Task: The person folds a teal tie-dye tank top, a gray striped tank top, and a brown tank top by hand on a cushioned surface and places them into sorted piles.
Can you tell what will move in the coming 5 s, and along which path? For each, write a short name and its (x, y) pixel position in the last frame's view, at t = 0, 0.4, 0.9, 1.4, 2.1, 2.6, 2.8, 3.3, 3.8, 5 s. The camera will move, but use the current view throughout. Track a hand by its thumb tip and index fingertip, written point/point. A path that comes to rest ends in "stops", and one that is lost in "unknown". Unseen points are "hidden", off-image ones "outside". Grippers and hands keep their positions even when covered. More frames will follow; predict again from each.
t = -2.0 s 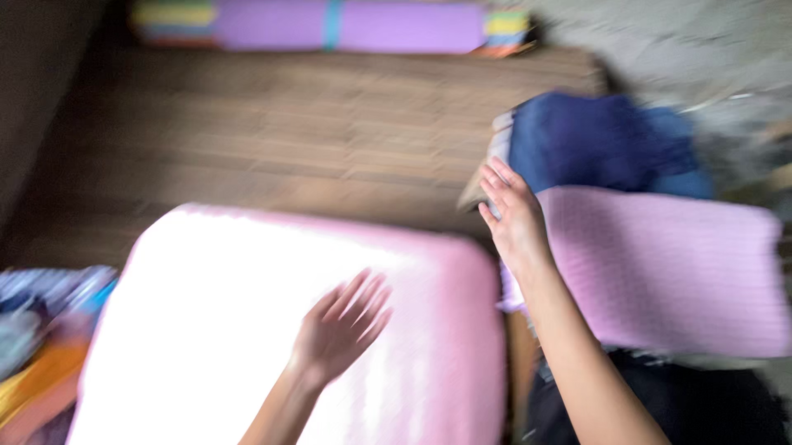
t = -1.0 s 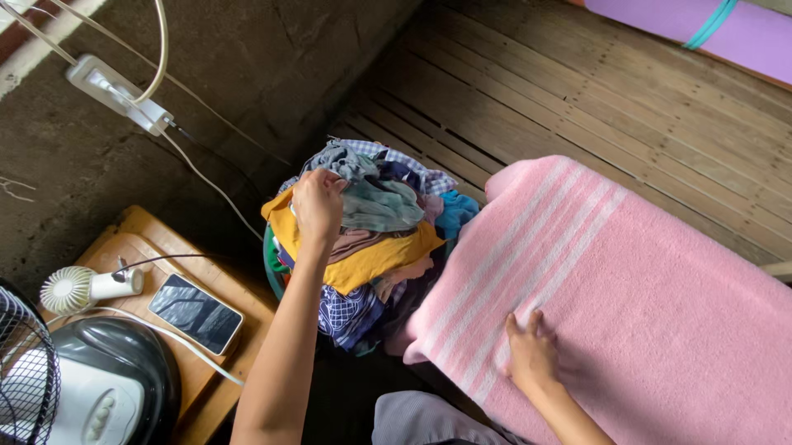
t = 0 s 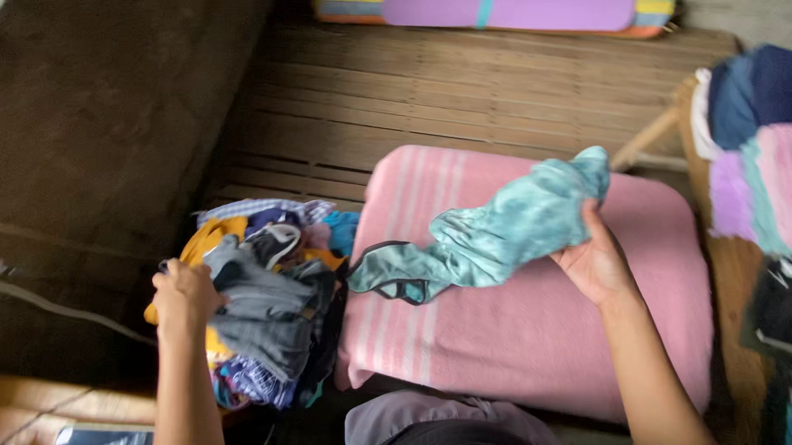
teal tie-dye tank top: (495, 235) (466, 234) (673, 319) (650, 241) (585, 267) (545, 261) (555, 258) (597, 257) (617, 303) (615, 297)
gray striped tank top: (266, 309) (241, 300) stops
left hand: (225, 271)/(211, 251) (528, 275)/(526, 272) (676, 278)/(665, 263) (660, 283)/(605, 211) (593, 333)/(569, 286) (562, 338)/(556, 317) (580, 327)/(572, 309) (567, 310)/(571, 303) (608, 316)/(594, 281) (524, 278)/(530, 269)
right hand: (593, 207)/(562, 197) (537, 284)/(534, 283) (761, 256)/(756, 249) (665, 231)/(643, 223) (636, 302)/(637, 261) (583, 308)/(588, 296) (578, 295)/(577, 293) (600, 329)/(579, 271) (637, 280)/(620, 270) (667, 301)/(642, 267)

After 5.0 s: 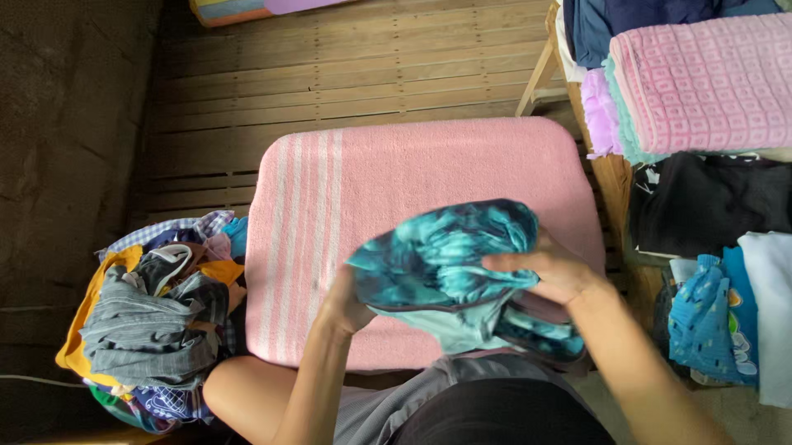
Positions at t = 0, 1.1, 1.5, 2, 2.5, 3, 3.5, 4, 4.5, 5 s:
teal tie-dye tank top: (452, 266) (416, 236) (500, 255) (503, 273) (452, 257) (418, 233) (422, 248) (436, 277) (424, 262) (407, 197)
left hand: (373, 261)/(391, 251) (436, 272)/(442, 259) (566, 368)/(559, 353) (493, 375)/(528, 347) (436, 282)/(424, 254) (207, 256)/(245, 238) (311, 204)/(333, 210) (159, 266)/(174, 254) (324, 237)/(331, 241) (181, 229)/(168, 216)
right hand: (491, 261)/(477, 232) (452, 238)/(435, 226) (446, 257)/(422, 232) (476, 236)/(456, 209) (433, 248)/(404, 239) (636, 131)/(596, 121) (510, 183)/(481, 180) (692, 143)/(677, 143) (508, 230)/(521, 215) (634, 183)/(611, 173)

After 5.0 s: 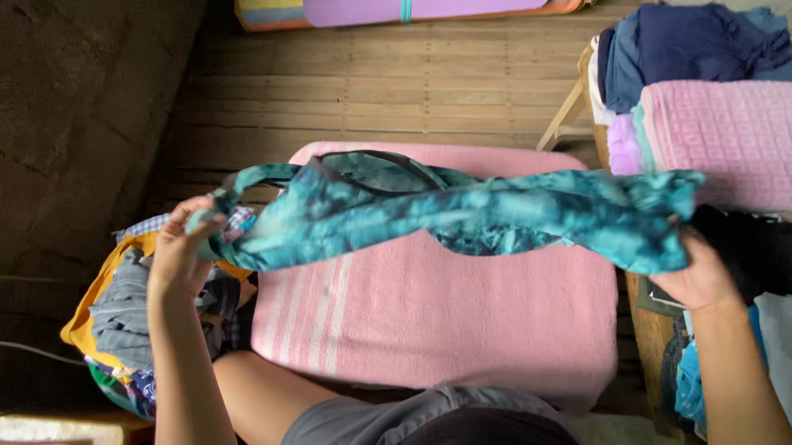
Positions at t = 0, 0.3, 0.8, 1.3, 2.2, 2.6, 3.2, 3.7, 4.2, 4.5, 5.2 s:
teal tie-dye tank top: (439, 213) (445, 271) (432, 279) (437, 279) (449, 262) (503, 82) (450, 219) (456, 46) (484, 188) (451, 232) (447, 219)
left hand: (218, 223)/(208, 209) (299, 265)/(287, 248) (405, 274)/(399, 272) (342, 284)/(347, 294) (292, 156)/(295, 173) (154, 8)/(168, 12) (322, 295)/(312, 295) outside (270, 265)/(277, 249) (330, 343)/(325, 336) (359, 226)/(322, 197)
right hand: (670, 220)/(646, 207) (583, 325)/(587, 322) (546, 295)/(550, 284) (565, 270)/(590, 261) (653, 189)/(644, 172) outside (596, 323)/(580, 311) outside (690, 282)/(677, 270) (625, 357)/(613, 345) (561, 225)/(595, 202)

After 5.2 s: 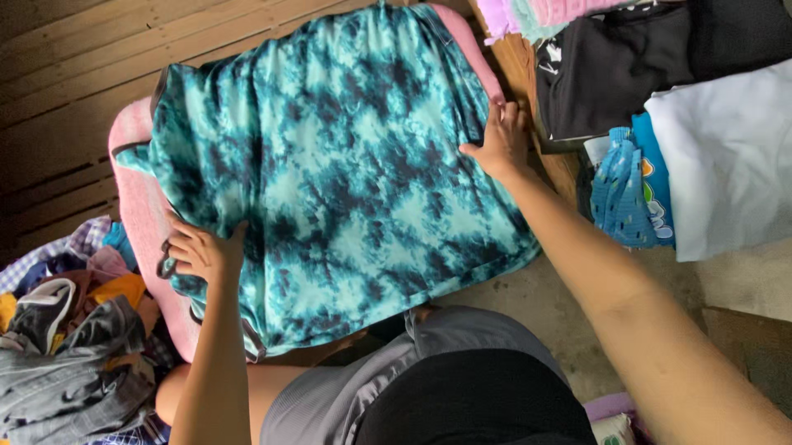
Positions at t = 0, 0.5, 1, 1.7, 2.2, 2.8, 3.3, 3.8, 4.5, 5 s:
teal tie-dye tank top: (340, 179) (357, 251) (364, 257) (384, 279) (380, 286) (364, 296) (306, 227) (181, 21) (280, 142) (200, 90)
left hand: (243, 222)/(173, 210) (178, 304)/(148, 286) (256, 198)/(224, 185) (272, 293)/(259, 292) (288, 317)/(265, 311) (271, 340)/(256, 334) outside outside outside unknown
right hand: (466, 141)/(495, 103) (535, 267)/(552, 251) (444, 148)/(456, 132) (514, 228)/(524, 229) (501, 234)/(500, 209) (504, 266)/(479, 251) outside outside outside outside

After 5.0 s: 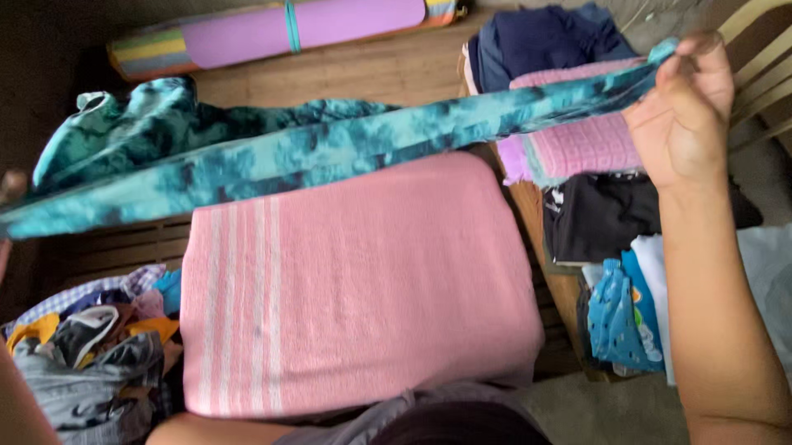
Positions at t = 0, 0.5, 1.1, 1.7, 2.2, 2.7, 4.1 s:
teal tie-dye tank top: (322, 142) (350, 248) (327, 133) (306, 95) (319, 175) (297, 68) (376, 233)
right hand: (658, 78)/(680, 57) (532, 302)/(526, 294) (601, 34)/(614, 25) outside outside outside (506, 212)/(512, 199)

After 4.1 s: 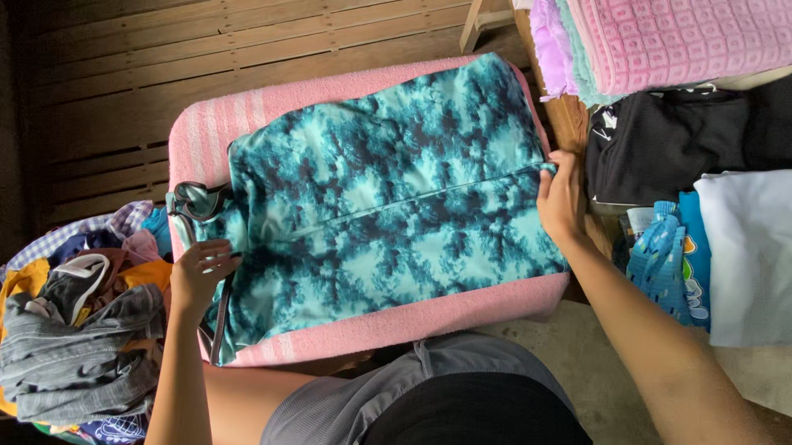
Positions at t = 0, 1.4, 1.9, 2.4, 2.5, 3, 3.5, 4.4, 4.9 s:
teal tie-dye tank top: (384, 204) (388, 163) (386, 207) (369, 251) (369, 251) (426, 247) (390, 244) (375, 241) (360, 246)
left hand: (236, 259)/(226, 245) (239, 137)/(235, 127) (253, 239)/(266, 228) (356, 271)/(342, 235) (357, 275)/(338, 238) (232, 314)/(187, 291) (116, 337)/(132, 323) (192, 211)/(192, 209) (140, 242)/(117, 231)
right hand: (541, 170)/(551, 154) (517, 61)/(525, 44) (566, 188)/(560, 180) (511, 221)/(551, 188) (500, 222)/(538, 183) (289, 292)/(273, 249) (278, 308)/(274, 251) (278, 304)/(271, 248) (270, 309)/(252, 243)

